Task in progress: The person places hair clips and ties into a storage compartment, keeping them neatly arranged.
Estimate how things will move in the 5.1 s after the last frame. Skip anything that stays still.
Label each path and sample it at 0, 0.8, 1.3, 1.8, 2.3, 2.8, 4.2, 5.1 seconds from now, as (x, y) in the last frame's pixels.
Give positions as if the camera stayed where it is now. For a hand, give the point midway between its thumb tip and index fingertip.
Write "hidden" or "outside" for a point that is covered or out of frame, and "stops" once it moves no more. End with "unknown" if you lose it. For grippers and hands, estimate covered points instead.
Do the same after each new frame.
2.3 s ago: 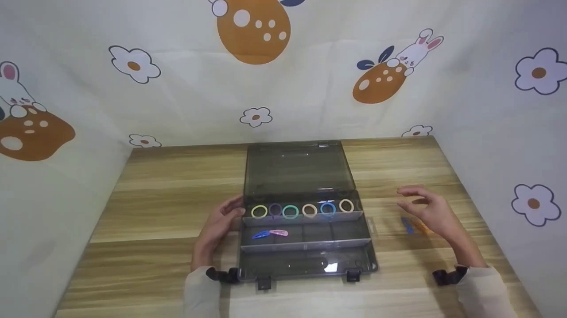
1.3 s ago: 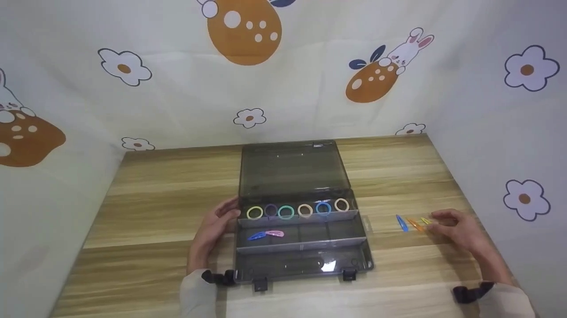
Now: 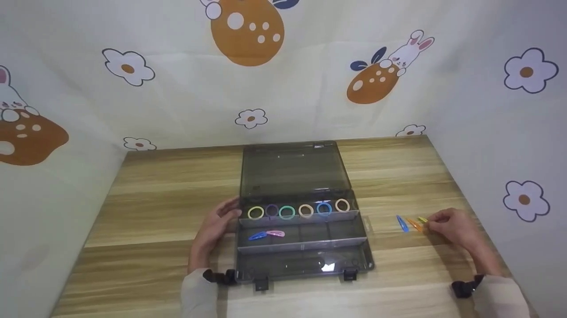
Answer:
yellow hair clip: (423, 220) (391, 201) (354, 200) (320, 216) (300, 210) (291, 211) (294, 227) (297, 230)
right hand: (426, 227) (391, 207) (355, 206) (321, 222) (301, 215) (292, 215) (297, 230) (295, 226)

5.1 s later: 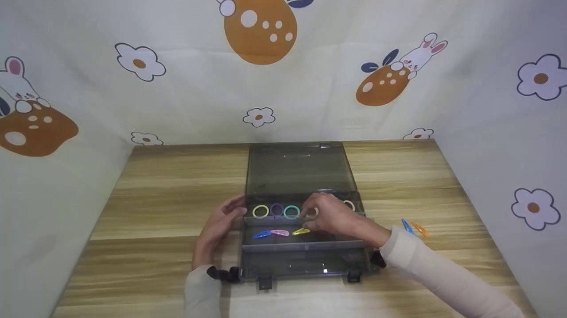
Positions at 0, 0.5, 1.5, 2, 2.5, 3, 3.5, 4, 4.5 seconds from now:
orange hair clip: (420, 230) (420, 230) (420, 230) (420, 230) (420, 230) (419, 228) (417, 226) (413, 219) (380, 208)
right hand: (300, 226) (315, 217) (382, 206) (411, 218) (417, 230) (418, 234) (418, 233) (411, 223) (378, 212)

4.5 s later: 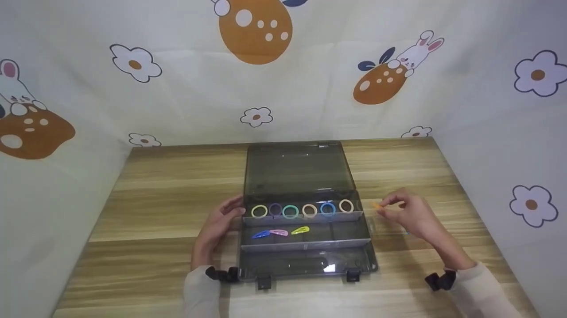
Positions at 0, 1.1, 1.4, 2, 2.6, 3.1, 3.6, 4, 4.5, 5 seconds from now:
orange hair clip: (378, 207) (329, 222) (324, 226) (321, 229) stops
right hand: (377, 211) (329, 227) (324, 230) (321, 232) (320, 229) (344, 215) (375, 214) (396, 216) (400, 224) (403, 229)

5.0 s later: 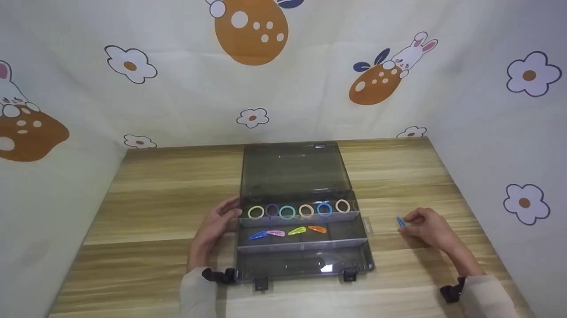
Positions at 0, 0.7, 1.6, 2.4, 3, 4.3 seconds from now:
blue hair clip: (401, 223) (401, 221) (399, 219) (369, 210) (350, 217) (337, 227)
right hand: (399, 229) (401, 229) (400, 226) (370, 216) (348, 223) (337, 231)

